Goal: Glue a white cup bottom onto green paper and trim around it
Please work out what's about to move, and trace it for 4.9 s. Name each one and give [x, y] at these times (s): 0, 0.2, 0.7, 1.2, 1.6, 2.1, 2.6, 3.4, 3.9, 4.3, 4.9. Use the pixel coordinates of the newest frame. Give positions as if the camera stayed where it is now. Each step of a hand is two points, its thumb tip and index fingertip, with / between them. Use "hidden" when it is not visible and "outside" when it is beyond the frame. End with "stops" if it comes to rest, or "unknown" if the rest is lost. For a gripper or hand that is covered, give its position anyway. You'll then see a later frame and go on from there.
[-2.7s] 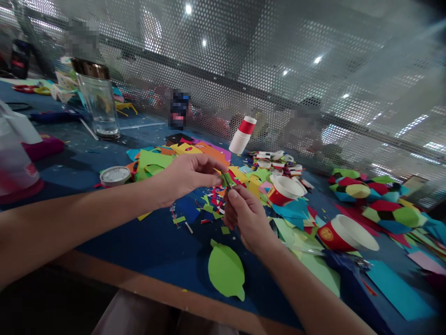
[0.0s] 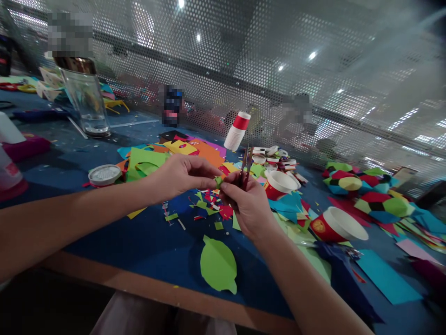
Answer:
black thread snips: [245, 173] [244, 173] [242, 174] [242, 177] [243, 180] [237, 185] [231, 190] [221, 196] stops
small green paper piece: [219, 181] [218, 183] [216, 183] [218, 182] [219, 188] [216, 177] [215, 180] [215, 190] stops
left hand: [217, 186]/[220, 177] [218, 188]/[221, 181] [217, 188]/[219, 181] [218, 184]/[220, 181] [217, 193]/[225, 187] [213, 181]/[216, 177] [211, 180]/[213, 178] [208, 191]/[216, 190] stops
right hand: [218, 183]/[228, 181] [217, 185]/[228, 181] [216, 183]/[223, 184] [215, 183]/[225, 189] [218, 189]/[226, 193] [234, 178]/[227, 193] [226, 189]/[229, 202] [217, 196]/[221, 210] [218, 195]/[219, 209] [216, 194]/[224, 211] [217, 195]/[223, 209]

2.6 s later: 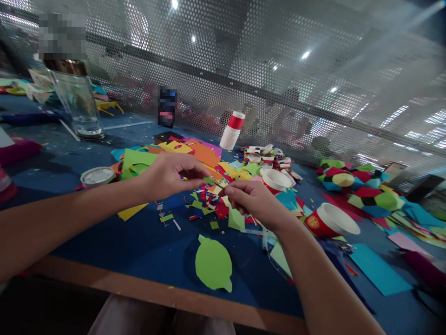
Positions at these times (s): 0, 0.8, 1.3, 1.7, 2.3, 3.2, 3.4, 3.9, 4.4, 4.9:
black thread snips: [225, 189] [215, 195] stops
small green paper piece: [209, 180] [209, 190] stops
left hand: [205, 180]/[207, 177] [202, 191]/[210, 189] [202, 189]/[210, 189] stops
right hand: [220, 188]/[224, 201] [211, 196]/[216, 209] [211, 194]/[214, 208] [210, 194]/[219, 210] [211, 195]/[218, 208] [211, 193]/[221, 208] [211, 192]/[219, 207] [210, 192]/[215, 206] stops

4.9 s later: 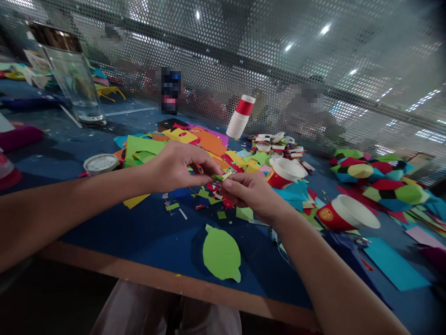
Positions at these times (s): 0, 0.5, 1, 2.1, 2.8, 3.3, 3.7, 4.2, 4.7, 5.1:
black thread snips: [222, 182] [223, 184] [230, 185] [223, 184] stops
right hand: [218, 181]/[224, 196] [218, 183]/[224, 198] [223, 178]/[236, 198] [220, 181]/[229, 199] [219, 179]/[222, 198] stops

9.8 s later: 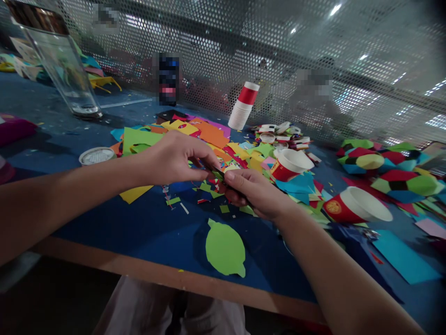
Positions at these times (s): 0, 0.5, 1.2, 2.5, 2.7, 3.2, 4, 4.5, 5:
black thread snips: [226, 181] [226, 180] [256, 160] [249, 160] [243, 164] [247, 165] [245, 165] [248, 162] [248, 162]
small green paper piece: [217, 174] [217, 173] [215, 158] [223, 167] [221, 162] [221, 165] [222, 170] stops
left hand: [211, 173]/[219, 171] [210, 172]/[219, 172] [213, 162]/[211, 156] [219, 171]/[226, 165] [220, 167]/[220, 161] [220, 169]/[218, 163] [218, 175]/[221, 169] stops
right hand: [220, 171]/[221, 193] [219, 171]/[223, 193] [230, 164]/[245, 171] [226, 167]/[233, 172] [231, 158]/[232, 176] [227, 165]/[231, 174] [223, 172]/[227, 173] [228, 168]/[233, 172] [227, 167]/[231, 172]

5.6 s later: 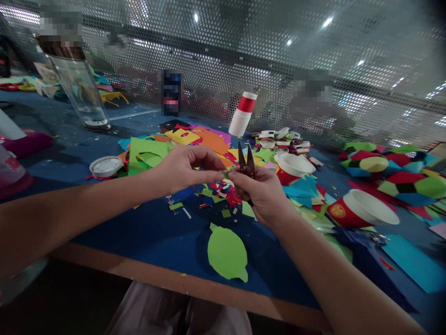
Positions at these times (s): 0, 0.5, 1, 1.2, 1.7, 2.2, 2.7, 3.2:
black thread snips: [247, 167] [246, 168] [245, 167] [246, 167] [241, 175] [231, 183] [228, 186] [226, 188]
small green paper piece: [226, 172] [225, 172] [223, 175] [223, 176] [219, 169] [217, 170] [218, 180] [218, 182]
left hand: [221, 180]/[222, 171] [220, 176]/[219, 169] [222, 185]/[225, 172] [221, 182]/[223, 176] [219, 174]/[220, 167] [217, 172]/[218, 166] [214, 185]/[219, 179] [214, 186]/[219, 180]
right hand: [225, 173]/[230, 175] [226, 175]/[230, 177] [226, 175]/[229, 178] [227, 175]/[230, 179] [234, 163]/[232, 189] [226, 162]/[222, 200] [220, 168]/[223, 206] [218, 169]/[225, 204]

